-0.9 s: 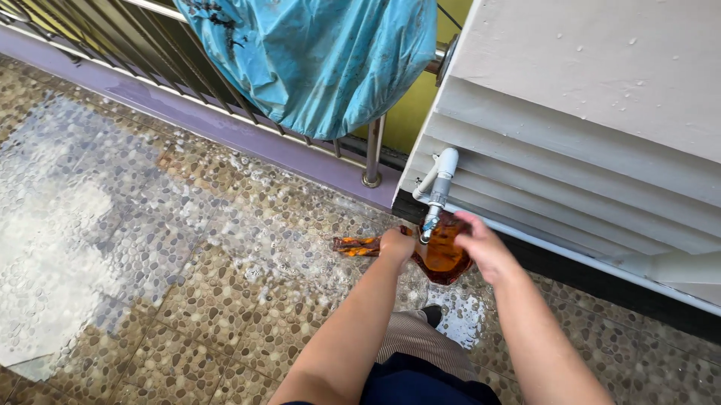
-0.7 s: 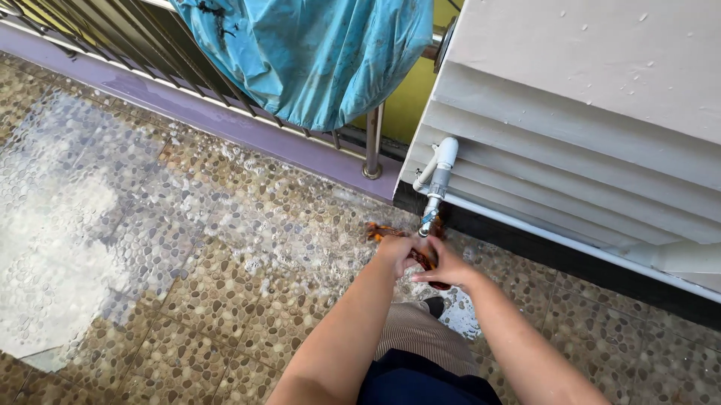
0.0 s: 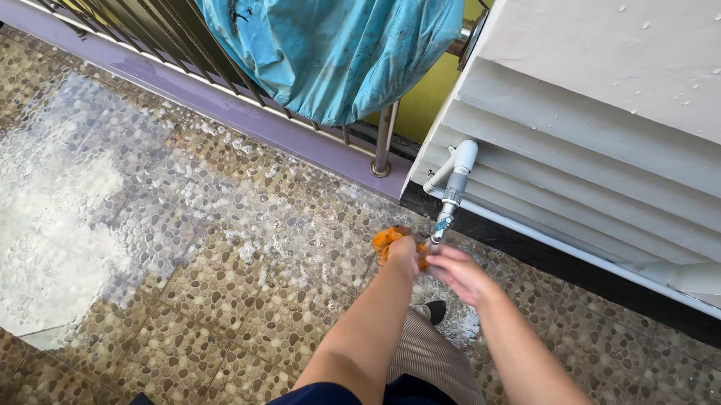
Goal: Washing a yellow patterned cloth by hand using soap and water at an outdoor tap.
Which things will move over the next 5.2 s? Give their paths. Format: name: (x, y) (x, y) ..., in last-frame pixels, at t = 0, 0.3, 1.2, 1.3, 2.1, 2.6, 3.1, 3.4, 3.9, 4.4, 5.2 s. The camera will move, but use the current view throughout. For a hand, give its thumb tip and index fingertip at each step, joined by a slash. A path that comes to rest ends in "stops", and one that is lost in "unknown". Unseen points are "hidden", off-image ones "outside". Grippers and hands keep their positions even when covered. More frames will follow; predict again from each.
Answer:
yellow-orange patterned cloth: (399, 246) (427, 264) (394, 248) (388, 260) (396, 243) (395, 247) (412, 264) (414, 263) (388, 281) (398, 231) (416, 280)
left hand: (414, 239)/(420, 238) (429, 277)/(428, 265) (424, 269)/(408, 254) (412, 258)/(412, 252) (418, 222)/(432, 233) (417, 229)/(435, 236) (429, 254)/(416, 260) (431, 258)/(403, 255) (398, 259)/(412, 268) (405, 227)/(423, 234) (435, 296)/(436, 288)
right hand: (428, 257)/(423, 254) (453, 246)/(438, 251) (409, 285)/(415, 236) (410, 280)/(417, 240) (434, 251)/(428, 245) (430, 218)/(448, 234) (436, 215)/(449, 228) (435, 217)/(453, 229) (420, 251)/(416, 245) (435, 259)/(420, 248) (412, 249)/(409, 259)

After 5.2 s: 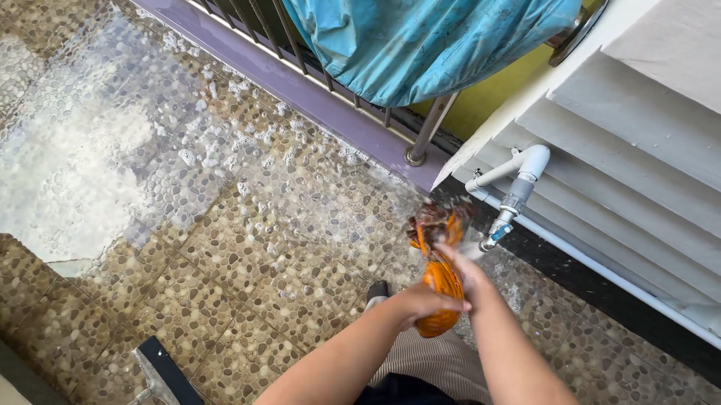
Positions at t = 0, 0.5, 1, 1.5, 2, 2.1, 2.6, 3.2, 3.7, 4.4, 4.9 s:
yellow-orange patterned cloth: (439, 276) (436, 269) (410, 237) (441, 262) (445, 262) (441, 245) (434, 291) (418, 294) (421, 284) (413, 251) (434, 234)
left hand: (463, 296)/(461, 287) (453, 273)/(440, 268) (435, 222)/(468, 232) (433, 245)/(456, 256) (468, 294)/(433, 269) (462, 301)/(421, 253) (450, 259)/(457, 274) (443, 308)/(416, 302) (436, 261)/(434, 263) (432, 234)/(445, 241) (427, 226)/(455, 244)
right hand: (439, 243)/(433, 253) (441, 247)/(439, 244) (463, 252)/(452, 240) (466, 244)/(459, 242) (446, 240)/(451, 245) (437, 244)/(440, 248) (459, 245)/(448, 248) (430, 250)/(428, 255) (435, 244)/(429, 255) (449, 261)/(448, 247) (450, 264)/(445, 255)

